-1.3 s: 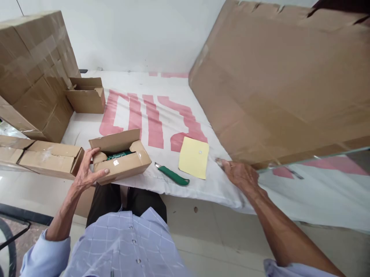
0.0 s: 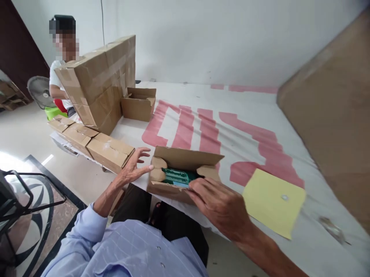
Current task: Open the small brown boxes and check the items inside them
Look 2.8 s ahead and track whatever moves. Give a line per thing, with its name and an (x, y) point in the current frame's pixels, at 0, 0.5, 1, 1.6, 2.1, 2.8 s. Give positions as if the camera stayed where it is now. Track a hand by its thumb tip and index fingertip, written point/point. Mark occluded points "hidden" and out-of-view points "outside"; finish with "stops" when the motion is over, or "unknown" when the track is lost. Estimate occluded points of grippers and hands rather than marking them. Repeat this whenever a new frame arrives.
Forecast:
small brown cardboard box: (182, 177) (174, 172) (169, 170) (170, 172) (171, 176) (174, 169)
green drink can: (180, 178) (180, 178) (180, 178) (162, 166) (161, 170) (173, 162)
left hand: (152, 166)/(150, 153) (162, 182)/(163, 155) (161, 180)/(160, 153) (156, 185)/(144, 146) (155, 187)/(144, 150) (154, 174)/(147, 143)
right hand: (187, 183)/(187, 191) (172, 195)/(169, 198) (185, 180)/(190, 181) (178, 178)/(168, 164) (171, 181)/(165, 166) (179, 171)/(170, 159)

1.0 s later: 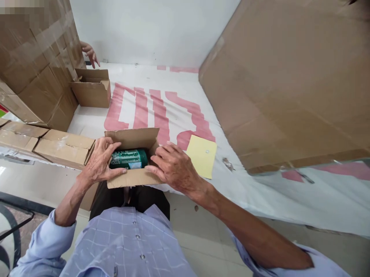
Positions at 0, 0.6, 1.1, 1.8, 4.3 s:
green drink can: (129, 159) (123, 160) (123, 164) (128, 156) (132, 105)
left hand: (126, 172)/(121, 145) (123, 178)/(104, 141) (122, 180)/(106, 145) (119, 167)/(106, 137) (118, 97)/(112, 93)
right hand: (146, 166)/(151, 165) (142, 163)/(132, 153) (137, 168)/(130, 155) (141, 158)/(132, 149) (146, 104)/(143, 100)

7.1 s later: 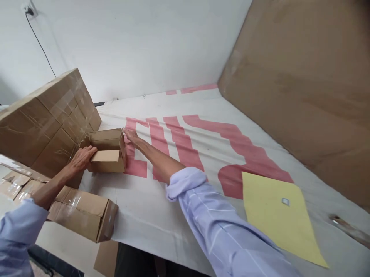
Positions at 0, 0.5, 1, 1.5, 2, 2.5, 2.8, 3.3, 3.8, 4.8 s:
small brown cardboard box: (106, 152) (106, 128) (106, 132) stops
small brown cardboard box: (83, 213) (83, 213) (86, 221) (141, 244) (145, 244) (141, 246) (142, 245) (142, 241) (144, 238) (141, 241)
green utility knife: (246, 257) (246, 257) (246, 257) (236, 244) (184, 247) (141, 234) (139, 228) (188, 224) (219, 239) outside
left hand: (89, 161)/(96, 156) (103, 139)/(99, 123) (66, 228)/(83, 188) (123, 255)/(114, 203) (125, 247)/(109, 221) (125, 249)/(115, 223) (125, 247)/(114, 223) (125, 244)/(115, 220) (126, 251)/(119, 206) (128, 241)/(122, 222)
right hand: (118, 129)/(120, 133) (149, 156)/(149, 152) unknown

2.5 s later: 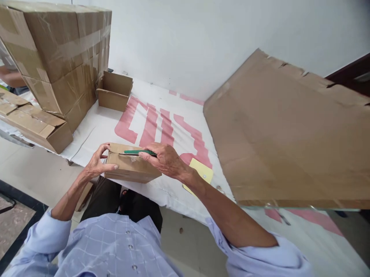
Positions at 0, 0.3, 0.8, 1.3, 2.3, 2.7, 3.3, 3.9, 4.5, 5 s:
small brown cardboard box: (132, 164) (132, 164) (134, 162) (139, 161) (134, 162) (133, 162) (138, 163) (135, 161) (137, 162) (132, 163)
green utility knife: (139, 153) (138, 151) (166, 156) (170, 177) (176, 183) stops
left hand: (117, 167)/(111, 154) (117, 166)/(110, 154) (116, 166)/(110, 153) (118, 168)/(117, 144) (120, 163)/(118, 154) (121, 164)/(118, 153) (119, 165)/(120, 156) (118, 164)/(118, 155) (118, 166)/(119, 156) (119, 171)/(121, 163)
right hand: (140, 152)/(145, 159) (140, 151)/(146, 157) (164, 154)/(173, 159) (171, 178)/(170, 177) (146, 158)/(144, 157) (142, 155)/(140, 158) (155, 149)/(153, 154) (147, 155)/(146, 156) (152, 150)/(151, 155) (133, 157)/(130, 157)

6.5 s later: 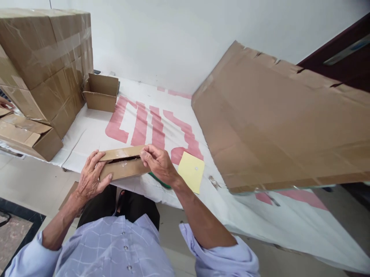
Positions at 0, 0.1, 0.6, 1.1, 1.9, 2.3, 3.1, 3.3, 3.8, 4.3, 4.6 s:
small brown cardboard box: (123, 163) (124, 162) (125, 161) (121, 161) (125, 159) (125, 159) (128, 160) (129, 159) (122, 154) (124, 151) (123, 150)
crumpled clear tape: (214, 182) (214, 182) (214, 182) (214, 182) (214, 182) (214, 182) (214, 182) (214, 182) (214, 182) (214, 182) (228, 171)
left hand: (110, 174)/(110, 163) (110, 172)/(110, 162) (111, 168)/(108, 151) (113, 169)/(107, 149) (114, 166)/(110, 149) (114, 166)/(110, 150) (116, 164)/(113, 149) (114, 161)/(112, 148) (112, 152)/(109, 143) (113, 150)/(109, 140) (111, 150)/(108, 139)
right hand: (140, 152)/(144, 160) (146, 165)/(154, 174) (164, 197)/(170, 208) (126, 157)/(123, 159) (127, 164)/(123, 167) (125, 156)/(124, 161) (127, 172)/(122, 174) (127, 177)/(122, 180) (184, 161)/(178, 162) (228, 168)/(229, 172) (219, 172)/(222, 175)

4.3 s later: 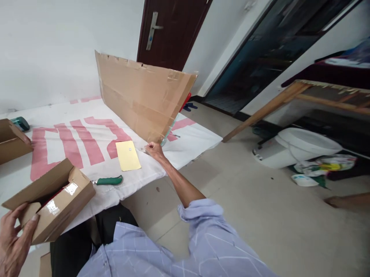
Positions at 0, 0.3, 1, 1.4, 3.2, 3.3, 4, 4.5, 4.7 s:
crumpled clear tape: (145, 149) (144, 150) (145, 147) (140, 145) (71, 216) (70, 219) (69, 212) (145, 150) (144, 151)
right hand: (145, 147)/(147, 148) (144, 151)/(147, 152) (146, 148)/(148, 146) (137, 147)/(141, 147) (65, 217)/(67, 217) (65, 219)/(66, 221) (69, 218)/(62, 215) (138, 145)/(139, 147) (141, 145)/(143, 149)

